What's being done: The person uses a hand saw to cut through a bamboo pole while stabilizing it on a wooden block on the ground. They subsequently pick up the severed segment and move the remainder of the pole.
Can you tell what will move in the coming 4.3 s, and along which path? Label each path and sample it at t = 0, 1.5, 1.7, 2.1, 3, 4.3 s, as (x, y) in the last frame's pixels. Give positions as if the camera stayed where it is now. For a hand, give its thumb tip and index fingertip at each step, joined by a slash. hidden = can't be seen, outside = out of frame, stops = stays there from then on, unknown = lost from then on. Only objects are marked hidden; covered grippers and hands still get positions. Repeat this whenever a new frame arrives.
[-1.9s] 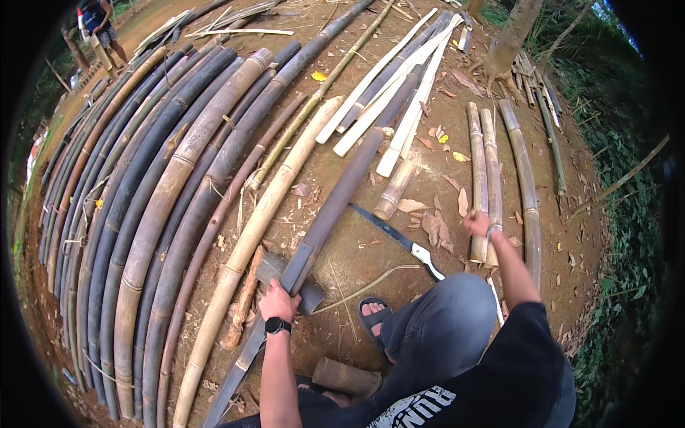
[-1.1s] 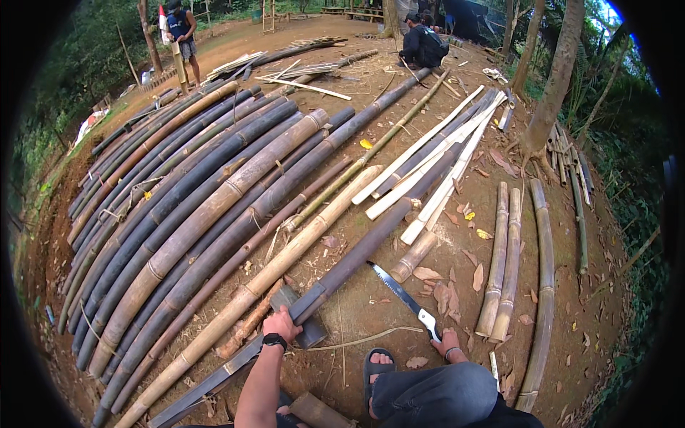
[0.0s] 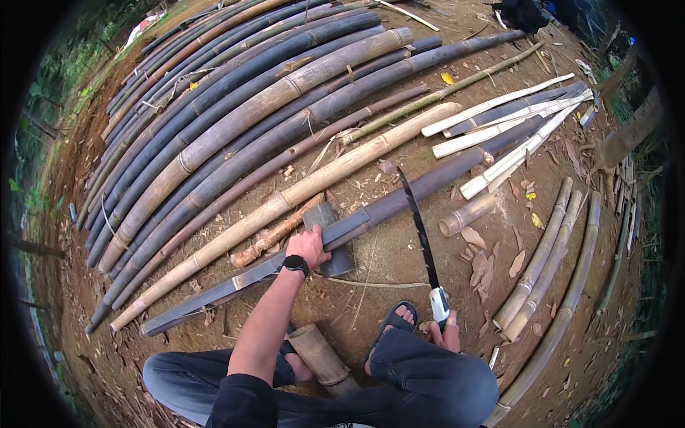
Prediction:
hand saw with white and black handle: (431, 273) (381, 231) (386, 237) (383, 236) stops
right hand: (430, 324)/(442, 314) (403, 282)/(417, 260) (409, 290)/(424, 270) (404, 285)/(419, 266) stops

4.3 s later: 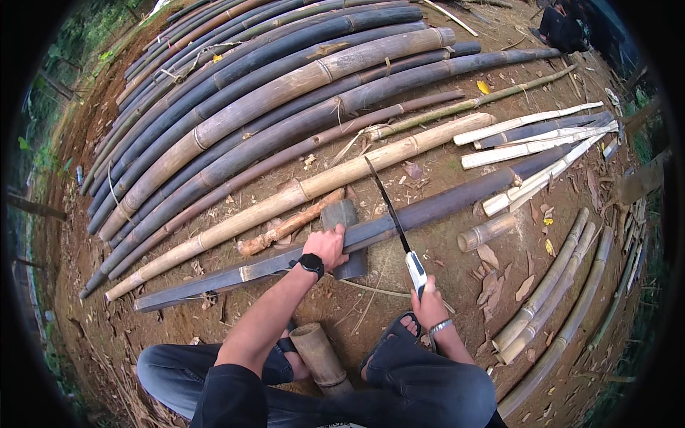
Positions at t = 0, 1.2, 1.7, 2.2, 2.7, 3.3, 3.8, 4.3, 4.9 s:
hand saw with white and black handle: (404, 240) (411, 266) (407, 265) (404, 266) (401, 267) (403, 270) (396, 240) (406, 265) (397, 239)
left hand: (345, 258)/(335, 236) (347, 259)/(336, 228) (346, 258)/(341, 230) (346, 256)/(343, 229) (352, 254)/(351, 223) (352, 257)/(349, 234) stops
right hand: (415, 292)/(428, 281) (419, 318)/(434, 301) (414, 316)/(430, 302) (414, 314)/(428, 300) (411, 317)/(424, 304) (412, 318)/(425, 304) (410, 295)/(422, 284) (412, 313)/(427, 301) (408, 292)/(422, 278)

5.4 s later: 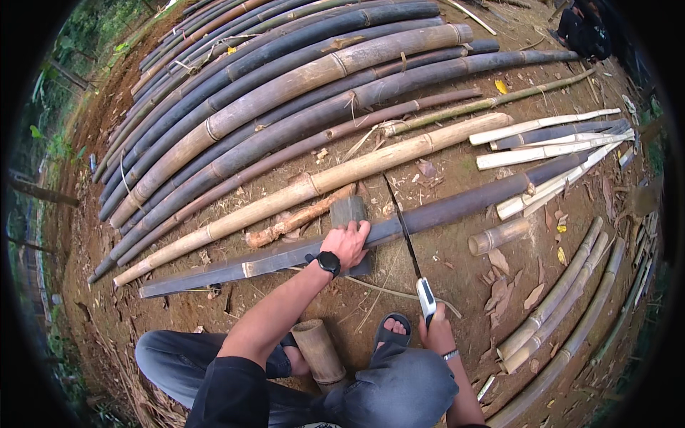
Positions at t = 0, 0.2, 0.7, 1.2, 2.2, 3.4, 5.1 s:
hand saw with white and black handle: (415, 264) (406, 243) (414, 258) (405, 240) (404, 244) (404, 234) (402, 225)
right hand: (422, 317)/(437, 304) (415, 298)/(430, 285) (416, 312)/(433, 296) (414, 298)/(431, 282) (413, 301)/(426, 289) (414, 286)/(428, 272) (415, 295)/(428, 283)

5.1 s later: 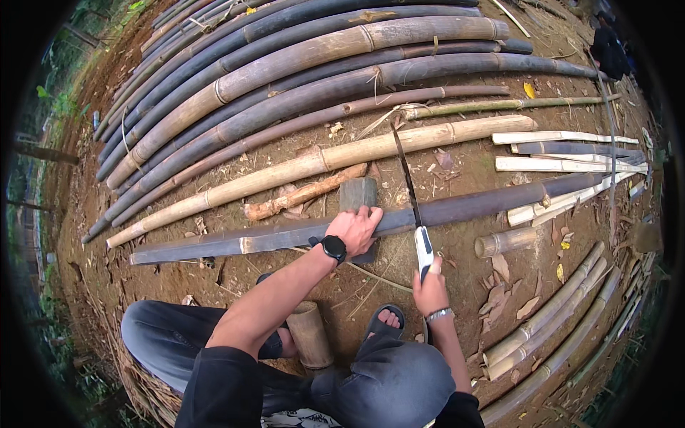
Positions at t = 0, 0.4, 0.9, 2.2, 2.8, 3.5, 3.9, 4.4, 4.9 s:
hand saw with white and black handle: (417, 216) (421, 253) (418, 225) (411, 226) (404, 270) (411, 234) (409, 235) (406, 254) (405, 247)
right hand: (419, 292)/(434, 282) (417, 308)/(433, 298) (417, 287)/(433, 272) (412, 281)/(423, 275) (406, 314)/(417, 306) (417, 297)/(421, 289) (407, 300)/(418, 289) (407, 313)/(420, 301) (407, 304)/(417, 297)

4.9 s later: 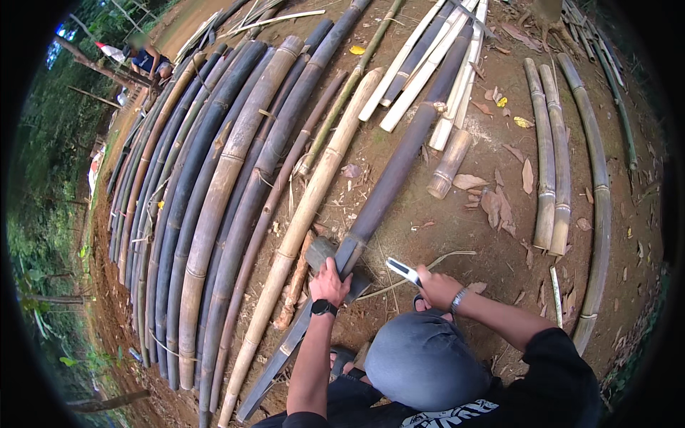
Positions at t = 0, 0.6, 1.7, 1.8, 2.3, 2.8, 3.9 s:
hand saw with white and black handle: (378, 255) (375, 243) (399, 271) (381, 250) (390, 259) (370, 237) (393, 249)
right hand: (420, 287)/(424, 274) (418, 275)/(418, 264) (432, 299)/(434, 280) (422, 283)/(425, 268) (433, 292)/(436, 281) (409, 269)/(412, 252) (433, 287)/(437, 268)

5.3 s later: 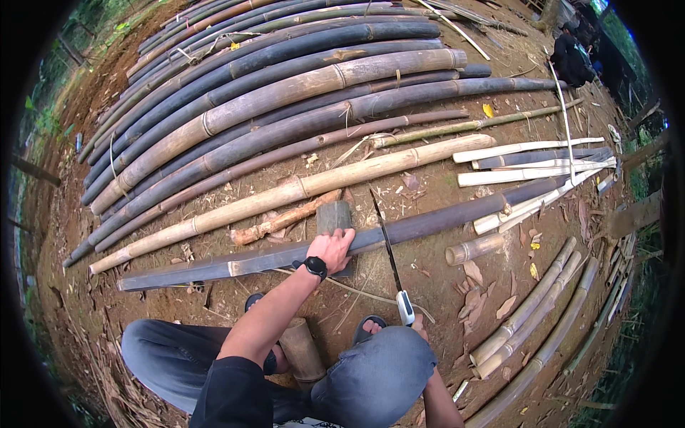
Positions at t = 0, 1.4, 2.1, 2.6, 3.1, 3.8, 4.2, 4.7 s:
hand saw with white and black handle: (396, 277) (385, 242) (386, 273) (387, 249) (386, 278) (385, 273) (384, 247) (387, 275)
right hand: (400, 320)/(415, 309) (393, 299)/(407, 287) (393, 314)/(405, 308) (390, 308)/(401, 299) (395, 321)/(404, 312) (397, 318)/(404, 310) (391, 306)/(401, 293) (396, 318)/(405, 307)

